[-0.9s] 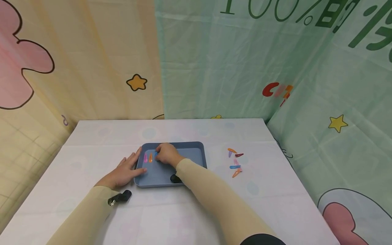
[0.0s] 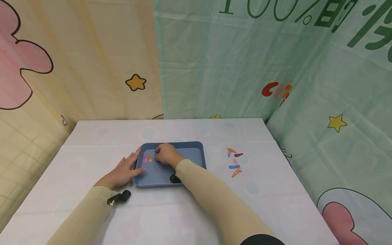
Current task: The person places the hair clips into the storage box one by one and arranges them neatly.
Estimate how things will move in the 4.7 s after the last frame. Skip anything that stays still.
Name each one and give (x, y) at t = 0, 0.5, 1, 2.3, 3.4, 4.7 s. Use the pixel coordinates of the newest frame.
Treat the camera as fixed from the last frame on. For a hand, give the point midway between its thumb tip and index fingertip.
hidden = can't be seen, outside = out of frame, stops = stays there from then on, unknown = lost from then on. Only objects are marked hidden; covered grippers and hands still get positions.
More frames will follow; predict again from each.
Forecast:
right hand: (152, 156) (152, 157) (152, 157) (153, 155) (165, 142) (199, 137)

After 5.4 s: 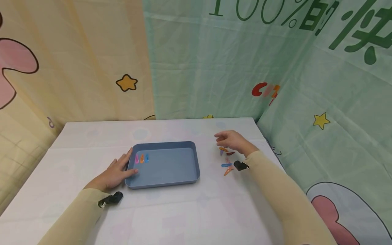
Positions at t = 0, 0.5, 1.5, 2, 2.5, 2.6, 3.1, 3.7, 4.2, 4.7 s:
right hand: (215, 140) (227, 145) (230, 151) (230, 153) (229, 154) stops

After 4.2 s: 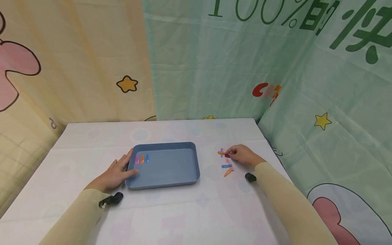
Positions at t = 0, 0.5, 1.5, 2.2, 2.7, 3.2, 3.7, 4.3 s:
dark red hair clip: (228, 156) (228, 155) (223, 148) (214, 143) (206, 142) (196, 141) (186, 141) (174, 142)
right hand: (228, 156) (229, 157) (222, 147) (212, 141) (204, 140) (194, 140) (183, 141) (171, 142)

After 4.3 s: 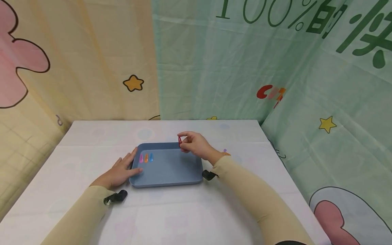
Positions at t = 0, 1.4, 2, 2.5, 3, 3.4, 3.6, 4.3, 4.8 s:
dark red hair clip: (179, 142) (160, 150) (158, 153) (157, 154) stops
right hand: (176, 142) (157, 151) (155, 153) stops

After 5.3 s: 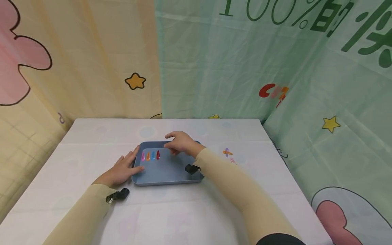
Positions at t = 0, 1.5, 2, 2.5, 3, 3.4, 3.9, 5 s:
orange hair clip: (228, 152) (228, 152) (228, 152) (227, 152) (226, 152) (225, 152) (226, 152) (224, 143)
right hand: (162, 143) (220, 138) (227, 147) (227, 152) (225, 153) (225, 153) (225, 153) (221, 144)

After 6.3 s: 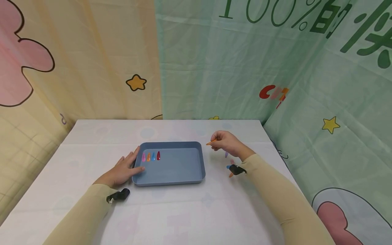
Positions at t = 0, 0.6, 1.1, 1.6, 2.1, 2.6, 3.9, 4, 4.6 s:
orange hair clip: (211, 142) (209, 144) (205, 142) (197, 141) (184, 143) (172, 146) (164, 153) stops
right hand: (209, 144) (205, 144) (202, 142) (195, 141) (181, 142) (169, 145) (161, 153) stops

